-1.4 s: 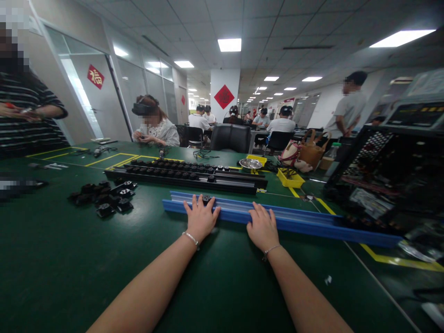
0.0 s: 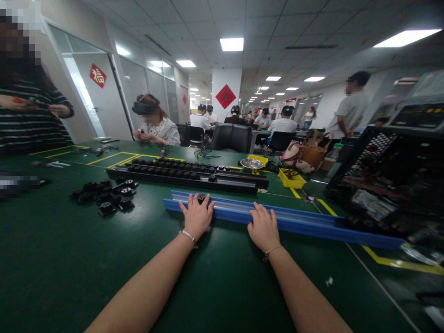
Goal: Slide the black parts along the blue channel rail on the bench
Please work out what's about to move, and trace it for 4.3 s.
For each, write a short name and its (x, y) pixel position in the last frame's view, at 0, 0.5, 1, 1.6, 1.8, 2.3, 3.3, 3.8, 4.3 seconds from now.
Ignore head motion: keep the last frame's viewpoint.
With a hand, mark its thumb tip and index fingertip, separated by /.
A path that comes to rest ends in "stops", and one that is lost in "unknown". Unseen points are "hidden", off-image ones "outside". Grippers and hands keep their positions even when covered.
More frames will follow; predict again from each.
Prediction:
small black plastic part: (201, 198) (200, 197) (199, 197) (197, 197) (197, 197) (195, 197) (192, 197) (190, 197) (188, 196)
left hand: (212, 204)/(209, 196) (211, 203)/(207, 196) (210, 202)/(206, 195) (208, 202)/(205, 195) (207, 202)/(204, 195) (206, 202)/(203, 195) (202, 201)/(200, 194) (200, 201)/(198, 194) (197, 200)/(195, 193)

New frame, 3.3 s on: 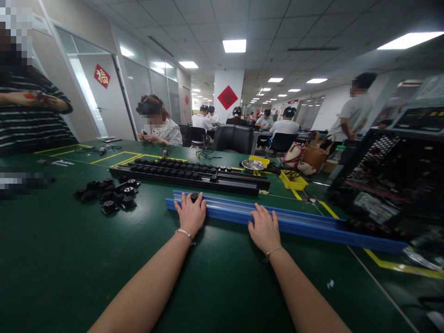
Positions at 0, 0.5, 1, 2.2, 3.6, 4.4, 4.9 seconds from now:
small black plastic part: (194, 197) (192, 197) (190, 196) (183, 195) (175, 193) stops
left hand: (204, 201)/(201, 194) (202, 201)/(199, 194) (199, 200)/(197, 193) (190, 198)/(190, 192) (181, 195)/(182, 190) stops

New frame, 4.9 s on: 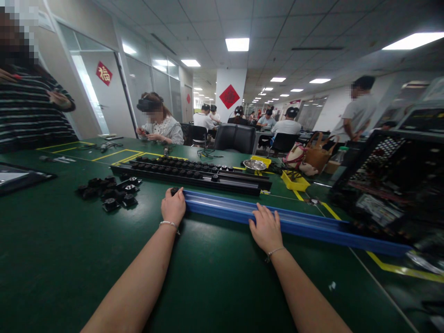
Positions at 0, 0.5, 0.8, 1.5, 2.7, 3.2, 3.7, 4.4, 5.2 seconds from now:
small black plastic part: (174, 191) (172, 191) (169, 190) (148, 187) hidden hidden hidden hidden hidden
left hand: (181, 193)/(182, 189) (178, 192)/(180, 189) (176, 191)/(178, 189) (156, 186)/(156, 183) (215, 199)/(216, 189) (235, 209)/(233, 201) stops
right hand: (252, 220)/(252, 216) (252, 220)/(252, 215) (252, 220)/(252, 216) (252, 220)/(252, 216) (271, 213)/(271, 208) (332, 223)/(349, 222) (342, 226)/(347, 221) (339, 222)/(345, 220) (332, 222)/(337, 221)

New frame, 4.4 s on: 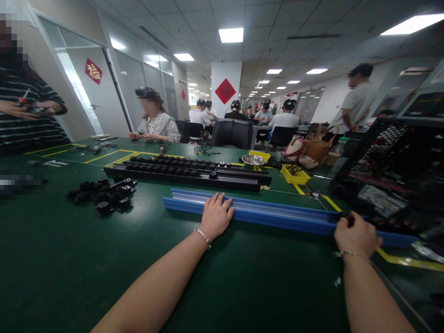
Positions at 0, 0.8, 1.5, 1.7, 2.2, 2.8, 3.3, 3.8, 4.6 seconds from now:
small black plastic part: (348, 219) (341, 219) (335, 219) (332, 218) (329, 217) (325, 217) (319, 215) (313, 215) (302, 214)
right hand: (344, 216)/(349, 213) (336, 216)/(341, 215) (330, 214)/(332, 213) (326, 215)/(329, 213) (323, 214)/(325, 212) (319, 214)/(322, 212) (312, 213)/(315, 211) (307, 213)/(310, 211) (297, 211)/(299, 209)

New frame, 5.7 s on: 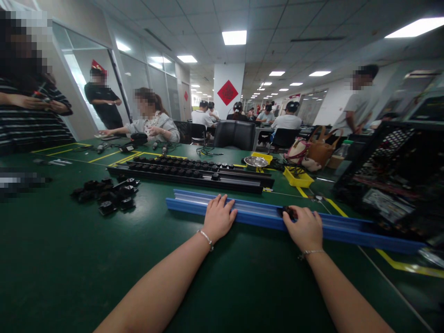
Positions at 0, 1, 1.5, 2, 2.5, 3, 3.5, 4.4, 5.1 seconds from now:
small black plastic part: (290, 214) (284, 212) (281, 212) (279, 211) (278, 211) (276, 211) (275, 211) (266, 209) (261, 208)
right hand: (285, 212)/(288, 209) (280, 212)/(283, 208) (279, 211)/(281, 208) (277, 211)/(280, 207) (276, 210)/(279, 207) (275, 211)/(278, 207) (274, 211)/(276, 206) (269, 213)/(269, 207) (266, 215)/(265, 207)

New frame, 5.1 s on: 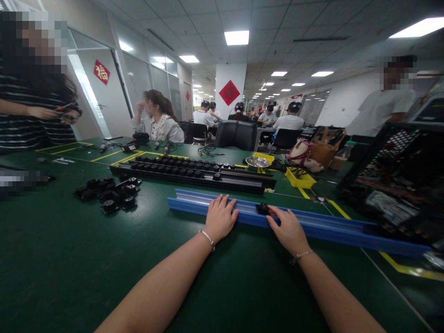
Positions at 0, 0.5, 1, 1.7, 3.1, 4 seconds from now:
small black plastic part: (263, 209) (261, 209) (259, 208) (253, 207) (241, 205) (237, 204)
right hand: (268, 216)/(267, 208) (267, 216)/(266, 208) (265, 217)/(263, 208) (261, 220)/(258, 211) (263, 220)/(264, 203) (262, 222)/(264, 216)

